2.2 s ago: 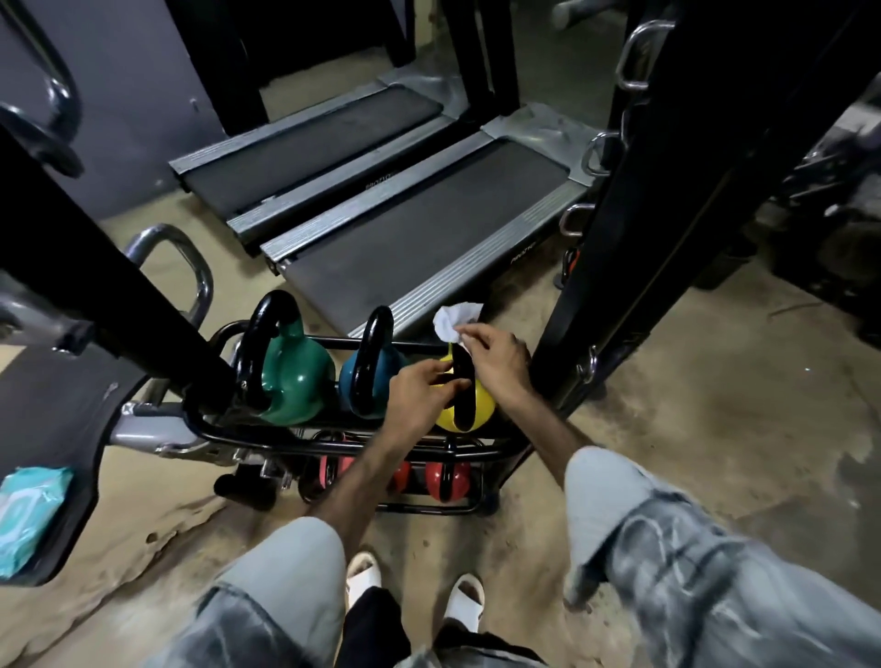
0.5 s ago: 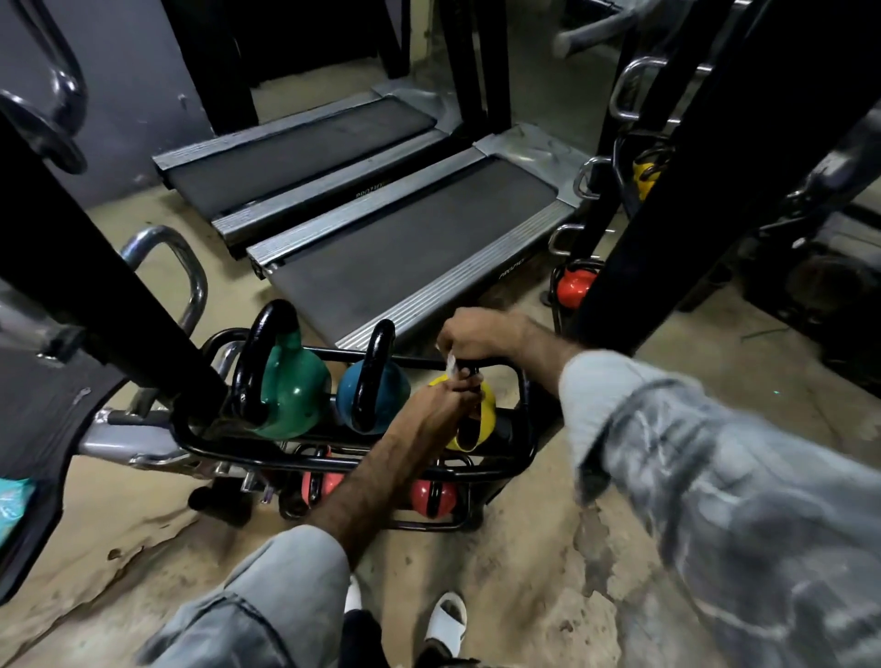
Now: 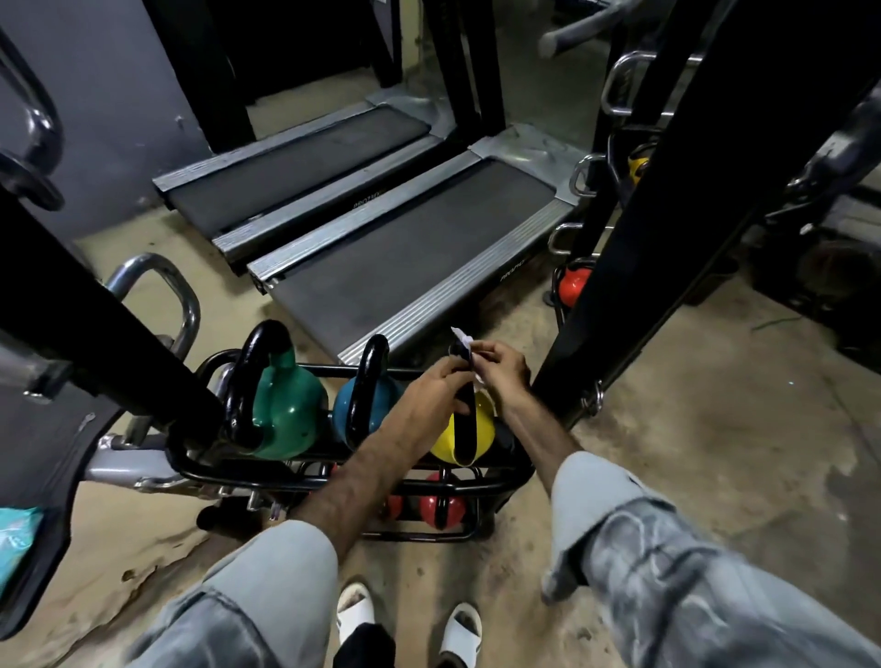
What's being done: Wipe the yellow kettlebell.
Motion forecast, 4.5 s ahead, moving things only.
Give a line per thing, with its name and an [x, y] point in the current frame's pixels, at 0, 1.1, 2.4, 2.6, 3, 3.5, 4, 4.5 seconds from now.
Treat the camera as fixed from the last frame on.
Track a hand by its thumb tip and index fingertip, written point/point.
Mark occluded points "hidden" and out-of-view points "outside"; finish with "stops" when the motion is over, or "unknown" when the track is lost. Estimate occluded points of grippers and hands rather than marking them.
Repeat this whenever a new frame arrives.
white wet wipe: [463, 339] [439, 335] [449, 363] [438, 357] [441, 364] [440, 363] [482, 399] [480, 426]
right hand: [471, 360]/[468, 350] [451, 337]/[444, 333] [442, 342]/[444, 338] [458, 349]/[445, 353] [470, 365]/[455, 362] [478, 369]/[467, 361] [475, 378]/[468, 372] [475, 407]/[508, 381]

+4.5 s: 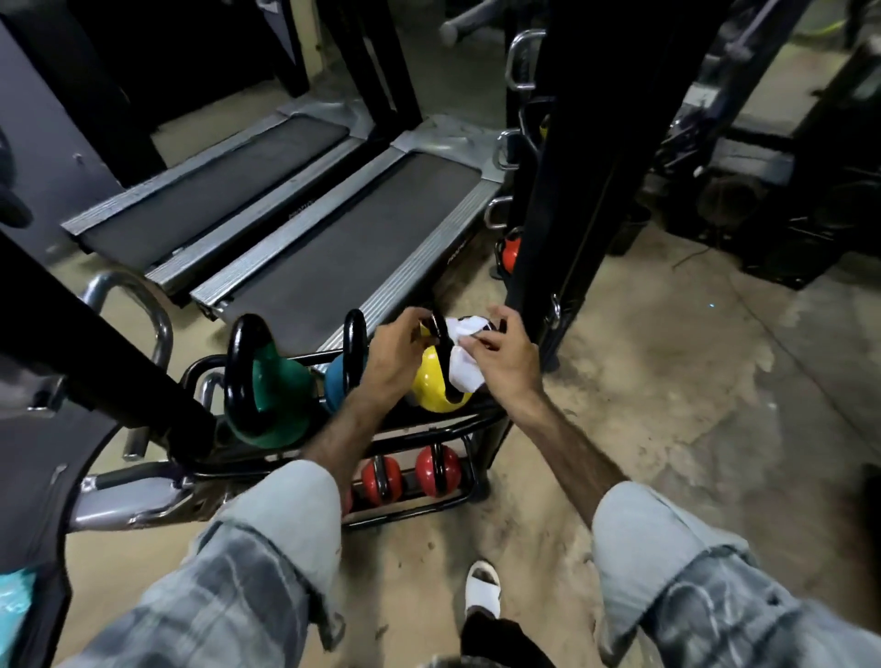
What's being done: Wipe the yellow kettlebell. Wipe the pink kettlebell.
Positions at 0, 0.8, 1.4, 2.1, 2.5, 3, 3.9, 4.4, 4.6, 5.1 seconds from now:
white wet wipe: [465, 353] [324, 535] [333, 502] [324, 514] [324, 505] [323, 497] [318, 508] [314, 515] [320, 500] [313, 500]
left hand: [427, 337]/[428, 318] [280, 545]/[285, 533] [312, 496]/[319, 482] [321, 492]/[321, 479] [317, 491]/[319, 481] [315, 490]/[318, 480] [306, 478]/[320, 472] stops
right hand: [458, 337]/[480, 311] [335, 540]/[323, 517] [333, 515]/[330, 497] [320, 508]/[327, 495] [325, 500]/[328, 488] [326, 492]/[324, 484] [322, 522]/[323, 515] [333, 516]/[321, 518] [330, 519]/[320, 506] [328, 485]/[319, 494]

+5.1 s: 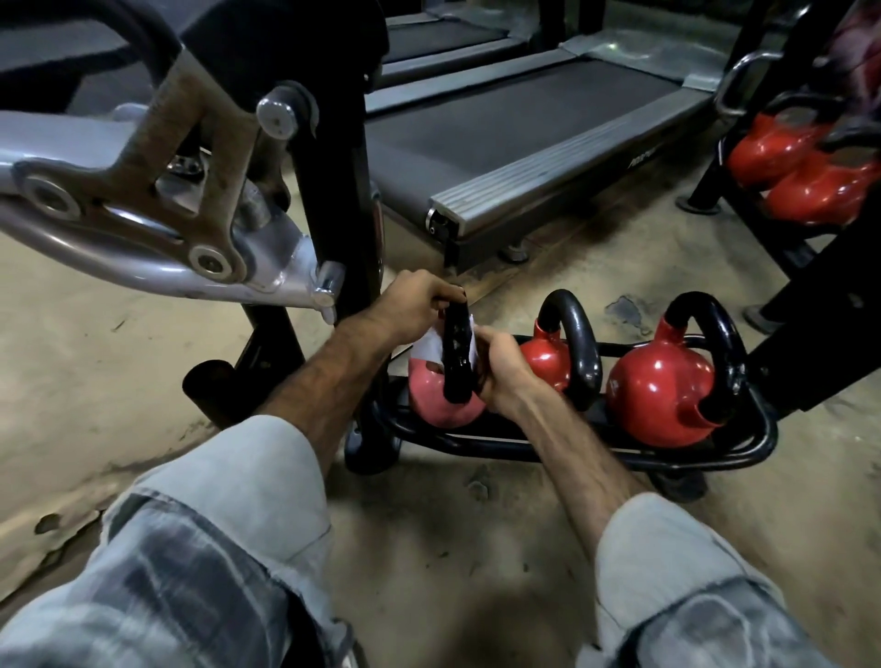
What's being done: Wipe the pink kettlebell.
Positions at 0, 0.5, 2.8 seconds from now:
white wet wipe: [432, 348] [433, 342] [438, 316]
left hand: [437, 305]/[459, 301] [437, 305]/[460, 299] [446, 360]/[468, 340]
right hand: [469, 327]/[450, 336] [467, 326]/[443, 337] [441, 296]/[442, 307]

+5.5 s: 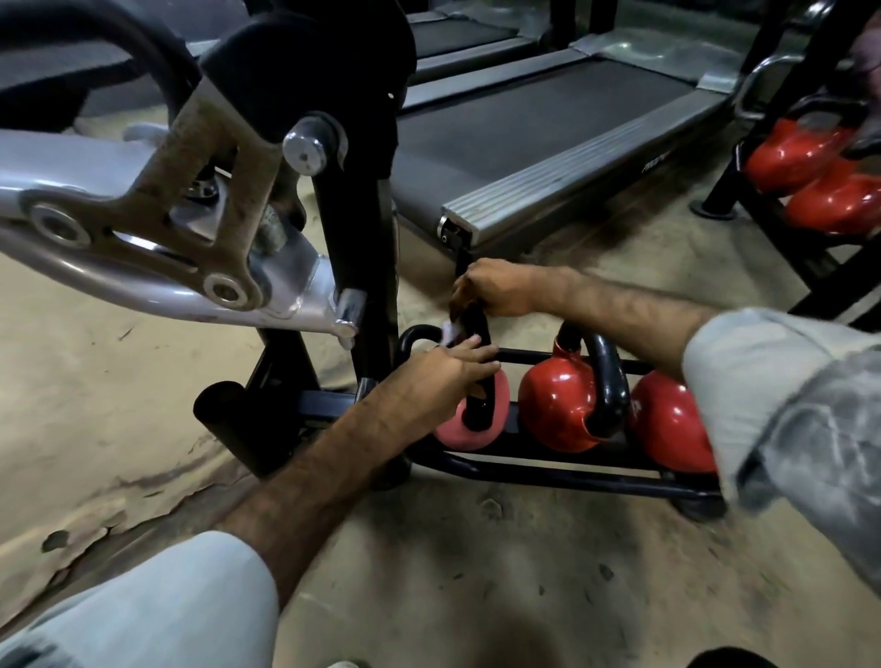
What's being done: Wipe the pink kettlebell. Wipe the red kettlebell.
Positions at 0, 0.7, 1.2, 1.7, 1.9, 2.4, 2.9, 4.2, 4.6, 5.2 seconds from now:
white wet wipe: [452, 332] [493, 330] [534, 335] [665, 379] [631, 393] [613, 434] [617, 398] [593, 370] [591, 355] [603, 359]
left hand: [475, 387]/[487, 366] [467, 390]/[486, 370] [479, 389]/[495, 360] [607, 356]/[627, 354] [613, 362]/[633, 358] [617, 359]/[613, 330] [599, 348]/[607, 327] [593, 334]/[610, 333] [585, 325]/[607, 328] [580, 325]/[605, 328]
right hand: [476, 309]/[457, 317] [488, 352]/[479, 350] [544, 341]/[531, 333] [677, 404]/[674, 386] [645, 422]/[630, 405] [621, 427]/[632, 402] [633, 393]/[627, 375] [606, 425]/[597, 420] [611, 417]/[609, 405] [599, 413]/[584, 395]

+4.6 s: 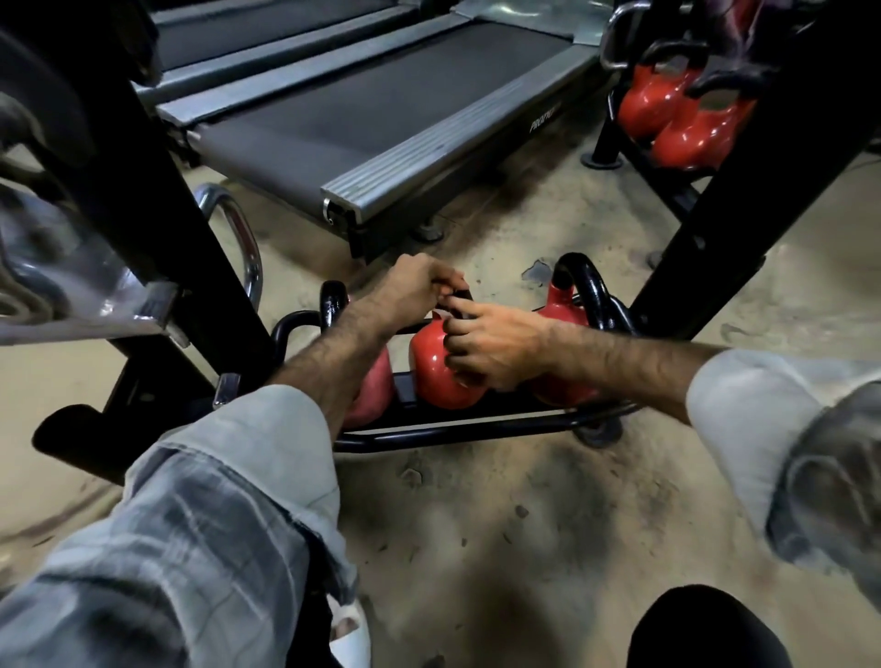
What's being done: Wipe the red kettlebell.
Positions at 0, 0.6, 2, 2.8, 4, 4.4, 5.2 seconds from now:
white wet wipe: [446, 313] [455, 314] [467, 286] [439, 261] [445, 299] [449, 297] [461, 269]
left hand: [438, 285]/[460, 284] [435, 286]/[459, 285] [435, 289]/[460, 276] [465, 336]/[464, 313] [468, 347]/[474, 333] [467, 345]/[476, 327] [466, 338]/[476, 315]
right hand: [471, 368]/[471, 357] [457, 366]/[444, 352] [467, 295]/[455, 299] [455, 268]/[448, 261] [441, 282]/[432, 294] [442, 286]/[437, 299] [461, 294]/[457, 282]

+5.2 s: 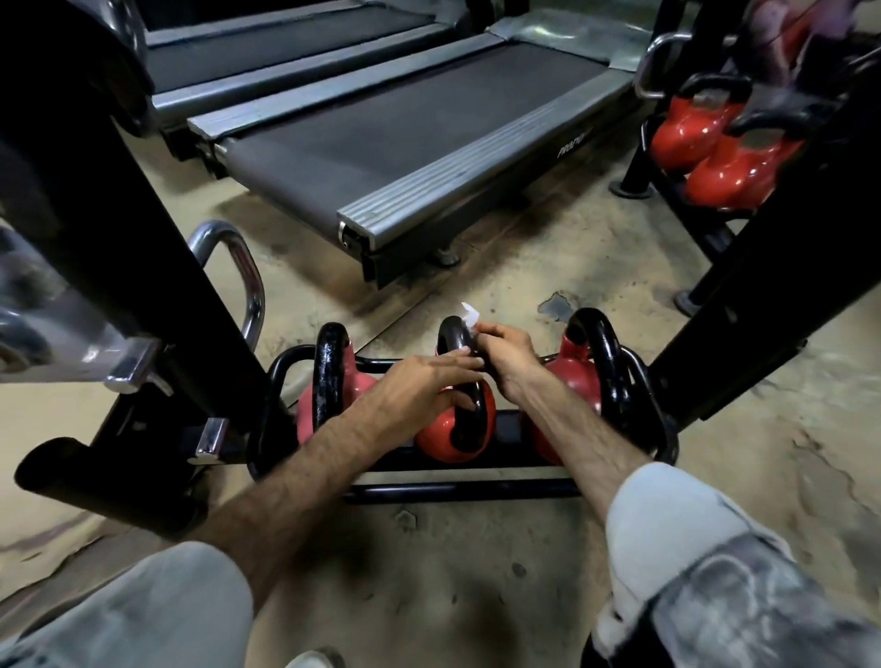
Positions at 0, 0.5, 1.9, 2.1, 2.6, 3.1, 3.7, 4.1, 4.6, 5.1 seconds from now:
white wet wipe: [469, 315] [473, 322] [431, 341] [441, 313] [474, 348] [473, 345] [612, 347] [645, 421] [628, 422] [627, 443]
left hand: [467, 399]/[479, 374] [469, 401]/[475, 378] [459, 384]/[476, 366] [468, 400]/[476, 377] [470, 401]/[476, 377] [469, 403]/[476, 379] [509, 341]/[511, 329] [603, 370]/[618, 349] [621, 369]/[628, 342] [613, 360]/[631, 341]
right hand: [468, 342]/[464, 330] [475, 355]/[466, 339] [439, 328]/[433, 336] [454, 307]/[445, 306] [448, 353]/[440, 357] [456, 359]/[439, 356] [620, 357]/[612, 327] [634, 435]/[636, 417] [637, 431]/[621, 429] [623, 456]/[647, 431]

